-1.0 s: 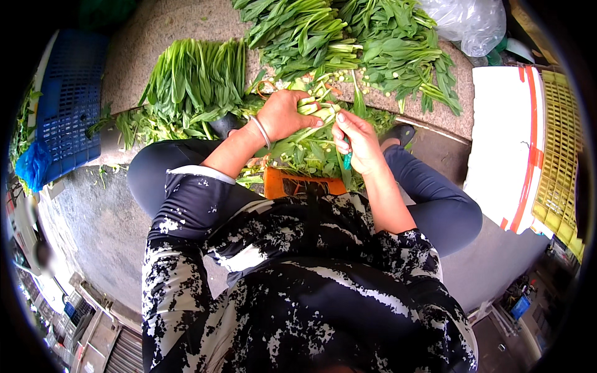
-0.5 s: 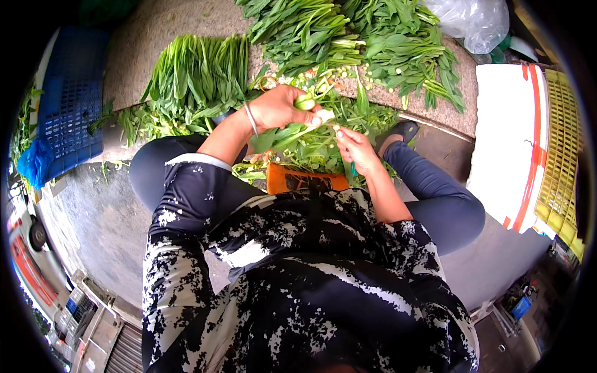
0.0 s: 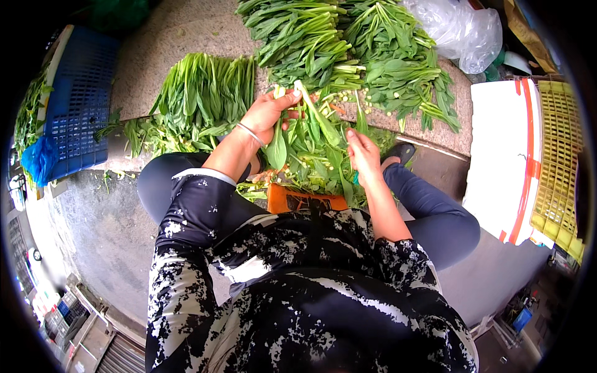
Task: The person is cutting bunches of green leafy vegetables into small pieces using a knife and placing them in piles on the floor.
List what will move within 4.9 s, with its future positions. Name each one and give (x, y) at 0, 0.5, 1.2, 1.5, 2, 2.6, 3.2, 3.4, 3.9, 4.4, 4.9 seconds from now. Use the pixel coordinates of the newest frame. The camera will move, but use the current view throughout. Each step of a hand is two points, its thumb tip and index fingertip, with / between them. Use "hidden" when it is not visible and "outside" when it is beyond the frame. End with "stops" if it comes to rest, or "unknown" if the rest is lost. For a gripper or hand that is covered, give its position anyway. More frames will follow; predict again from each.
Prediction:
small knife with teal handle: (355, 172) (359, 106) (379, 96) (373, 130) hidden hidden (353, 78) (360, 86) (360, 134) (350, 160) (349, 167)
bunch of leafy greens: (291, 119) (290, 120) (294, 108) (311, 108) (315, 120) (313, 131) (315, 128) (300, 109) (309, 112) (308, 122) (309, 127)
leafy green stalk: hidden (336, 74) (351, 63) (339, 86) (328, 118) (326, 130) hidden hidden hidden hidden hidden
leafy green stalk: hidden hidden hidden hidden hidden hidden (327, 61) (332, 67) (330, 117) (331, 124) hidden
left hand: (298, 93)/(300, 96) (303, 98)/(300, 96) (313, 111)/(310, 107) (322, 107)/(323, 93) (328, 129)/(320, 115) (326, 140)/(322, 129) (329, 139)/(325, 125) (316, 118)/(311, 99) (330, 122)/(326, 114) (327, 128)/(326, 117) (327, 137)/(328, 125)
right hand: (350, 132)/(346, 131) (359, 73)/(358, 79) (387, 61)/(389, 61) (364, 97)/(366, 86) (342, 126)/(338, 111) (342, 133)/(333, 123) (343, 43)/(347, 49) (354, 52)/(354, 50) (341, 119)/(337, 107) (346, 130)/(335, 116) (343, 136)/(335, 121)

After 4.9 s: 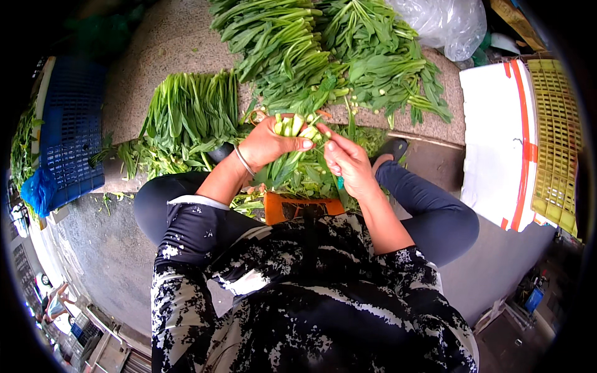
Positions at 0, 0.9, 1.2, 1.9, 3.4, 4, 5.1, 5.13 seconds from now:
small knife with teal handle: (338, 173) (350, 144) (347, 103) (336, 161) (363, 99) (361, 86) (344, 158) (345, 159)
bunch of leafy greens: (293, 138) (283, 139) (279, 129) (289, 132) (291, 136) (281, 127) (297, 131) (297, 132)
leafy green stalk: hidden hidden (326, 90) (315, 125) hidden hidden hidden hidden
leafy green stalk: hidden hidden hidden hidden (332, 93) (328, 81) (319, 119) (319, 119)
left hand: (311, 147)/(312, 134) (303, 141)/(300, 128) (301, 131)/(295, 117) (310, 129)/(308, 113) (310, 143)/(308, 128) (300, 129)/(295, 109) (313, 146)/(314, 126) (314, 147)/(314, 127)
right hand: (328, 143)/(320, 128) (338, 105)/(331, 113) (339, 70)/(341, 79) (315, 135)/(317, 135) (352, 76)/(353, 78) (348, 60)/(353, 60) (332, 124)/(322, 111) (331, 124)/(321, 111)

